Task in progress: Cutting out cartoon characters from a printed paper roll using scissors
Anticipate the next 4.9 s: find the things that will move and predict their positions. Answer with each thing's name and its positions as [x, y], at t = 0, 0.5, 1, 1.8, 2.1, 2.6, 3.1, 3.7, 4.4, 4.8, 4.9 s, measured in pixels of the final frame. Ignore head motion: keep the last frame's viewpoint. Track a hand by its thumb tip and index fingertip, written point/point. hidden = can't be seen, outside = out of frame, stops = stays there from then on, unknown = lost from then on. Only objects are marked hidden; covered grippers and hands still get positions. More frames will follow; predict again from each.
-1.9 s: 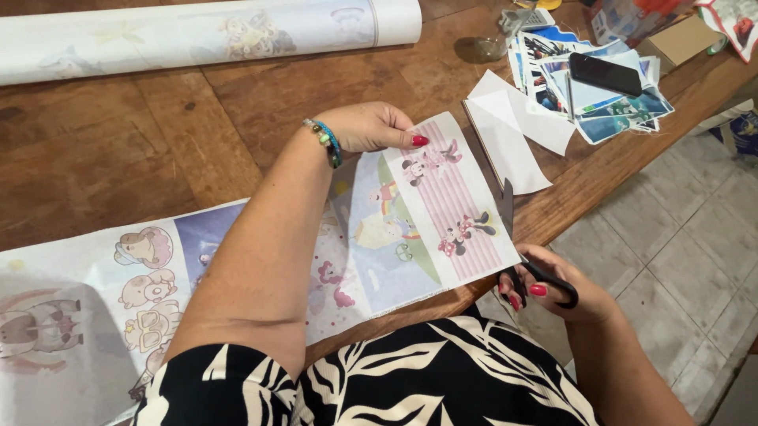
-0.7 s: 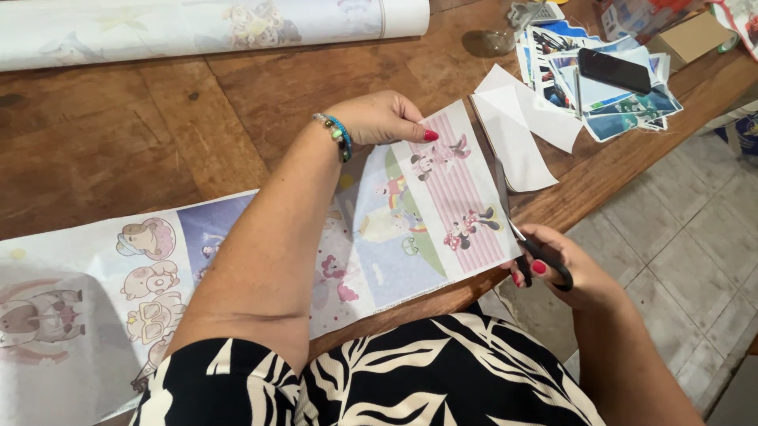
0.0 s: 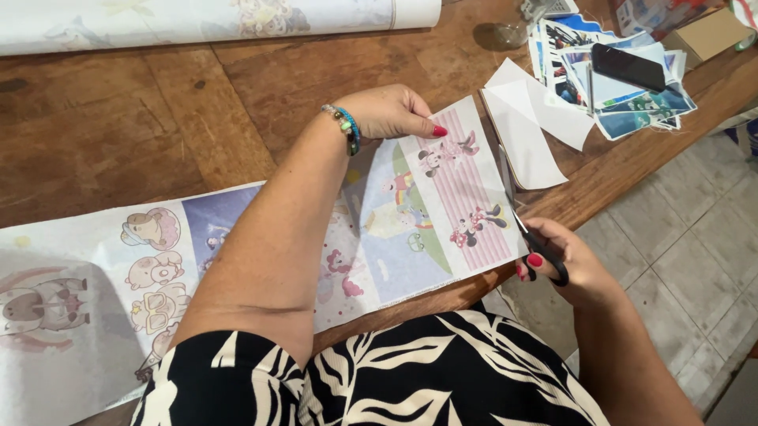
black-handled scissors: [521, 225] [521, 224] [518, 222] [517, 222] [516, 221] [515, 222] [515, 223] [515, 216] [512, 204] stops
right hand: [529, 260]/[518, 229] [527, 258]/[518, 228] [522, 255]/[517, 222] [516, 254]/[514, 224] [516, 250]/[515, 220] [515, 256]/[514, 225] [513, 256]/[513, 224] [515, 248]/[515, 217] [509, 233]/[513, 198] stops

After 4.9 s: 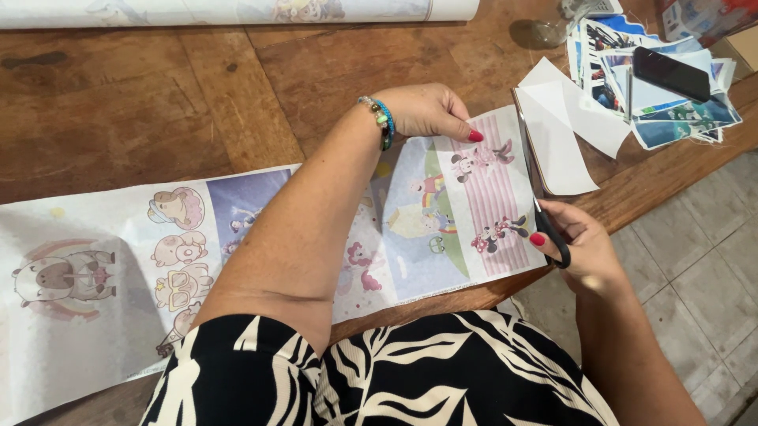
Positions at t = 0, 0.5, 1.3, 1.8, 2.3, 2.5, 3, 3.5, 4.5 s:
black-handled scissors: [537, 207] [537, 207] [539, 195] [537, 191] [534, 181] [533, 175] [533, 174] [529, 174] [420, 109]
long cartoon-printed paper strip: [185, 270] [185, 270] [186, 271] [185, 272] [183, 272] [184, 272] [184, 271] [181, 271] [276, 249]
pink striped Minnie Mouse paper panel: [491, 195] [491, 195] [493, 198] [493, 198] [495, 202] [495, 201] [494, 200] [491, 200] [502, 222]
left hand: [472, 134]/[471, 133] [474, 135]/[471, 134] [486, 138]/[460, 152] [486, 138]/[451, 147] [488, 145]/[454, 153] [487, 145]/[449, 143] [486, 144]/[455, 152] [484, 144]/[451, 151] [458, 195]/[467, 193]
right hand: [528, 237]/[536, 199] [526, 237]/[534, 199] [533, 228]/[537, 192] [531, 226]/[535, 188] [524, 218]/[530, 179] [523, 212]/[529, 174] [523, 210]/[529, 173] [521, 208]/[527, 174] [420, 161]/[421, 118]

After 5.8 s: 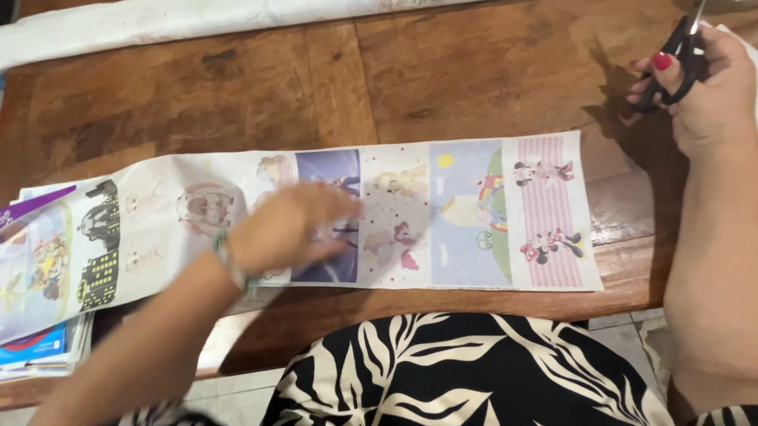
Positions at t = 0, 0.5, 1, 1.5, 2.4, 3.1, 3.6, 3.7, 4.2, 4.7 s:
black-handled scissors: [683, 41] [692, 52] [651, 226] [587, 402] [534, 341] [526, 336] stops
left hand: [350, 238]/[362, 211] [349, 285]/[371, 270] [351, 285]/[373, 270] [364, 310]/[391, 287] stops
right hand: [655, 54]/[677, 41] [668, 57]/[688, 36] [648, 268]/[631, 237] outside [525, 386]/[544, 368] [518, 379]/[535, 364] [520, 378]/[534, 366] [519, 378]/[535, 366] [519, 381]/[534, 370] [516, 385]/[531, 371]

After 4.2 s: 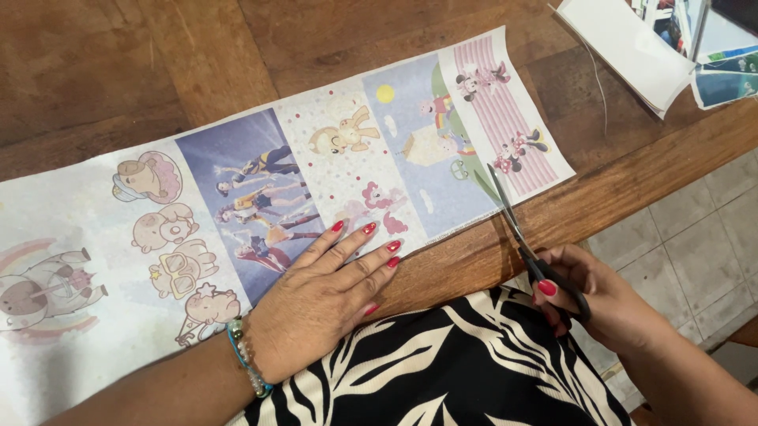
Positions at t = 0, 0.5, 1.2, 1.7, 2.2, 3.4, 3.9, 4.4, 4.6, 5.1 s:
black-handled scissors: [522, 245] [520, 245] [521, 244] [522, 243] [518, 229] [515, 225] [513, 225] [513, 227] [512, 225] [512, 213]
right hand: [540, 286]/[538, 269] [541, 290]/[538, 272] [541, 291]/[537, 271] [542, 287]/[542, 269] [535, 264]/[535, 256] [531, 263]/[529, 253] [530, 264]/[527, 255] [526, 265]/[530, 259] [527, 264]/[530, 258] [529, 247]/[534, 244]

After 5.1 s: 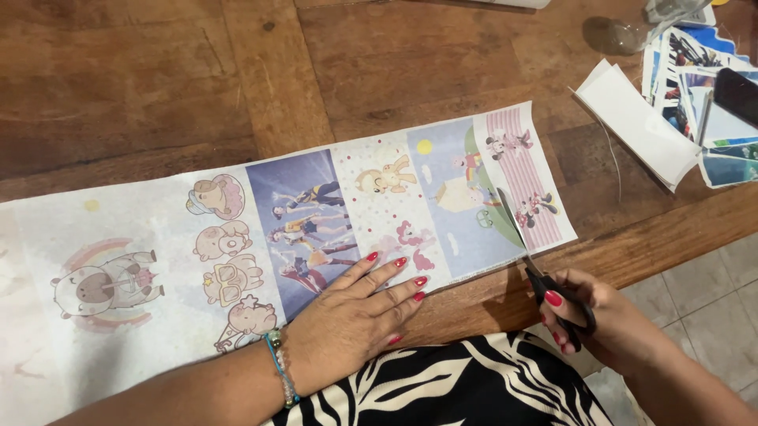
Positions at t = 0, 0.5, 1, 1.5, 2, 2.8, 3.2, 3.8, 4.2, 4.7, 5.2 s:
black-handled scissors: [531, 263] [531, 251] [530, 252] [530, 253] [531, 242] [526, 231] [526, 231] [524, 229] [519, 213] stops
right hand: [546, 297]/[551, 295] [541, 281]/[540, 274] [542, 284]/[539, 276] [540, 287]/[540, 281] [540, 268]/[543, 274] [533, 256]/[539, 252] [533, 260]/[536, 253] [532, 256]/[534, 250] [528, 236]/[533, 236] [525, 236]/[523, 229] [524, 235]/[523, 228]

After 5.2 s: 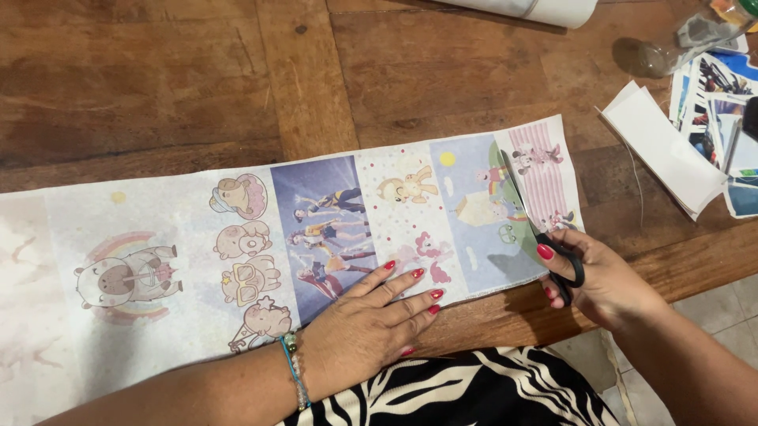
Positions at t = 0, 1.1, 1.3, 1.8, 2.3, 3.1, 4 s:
black-handled scissors: [534, 228] [530, 212] [529, 212] [527, 209] [528, 207] [523, 201] [666, 202]
right hand: [542, 254]/[541, 246] [542, 236]/[534, 228] [541, 238]/[537, 226] [541, 233]/[538, 228] [538, 231]/[536, 223] [535, 226]/[537, 223] [614, 230]/[671, 190]

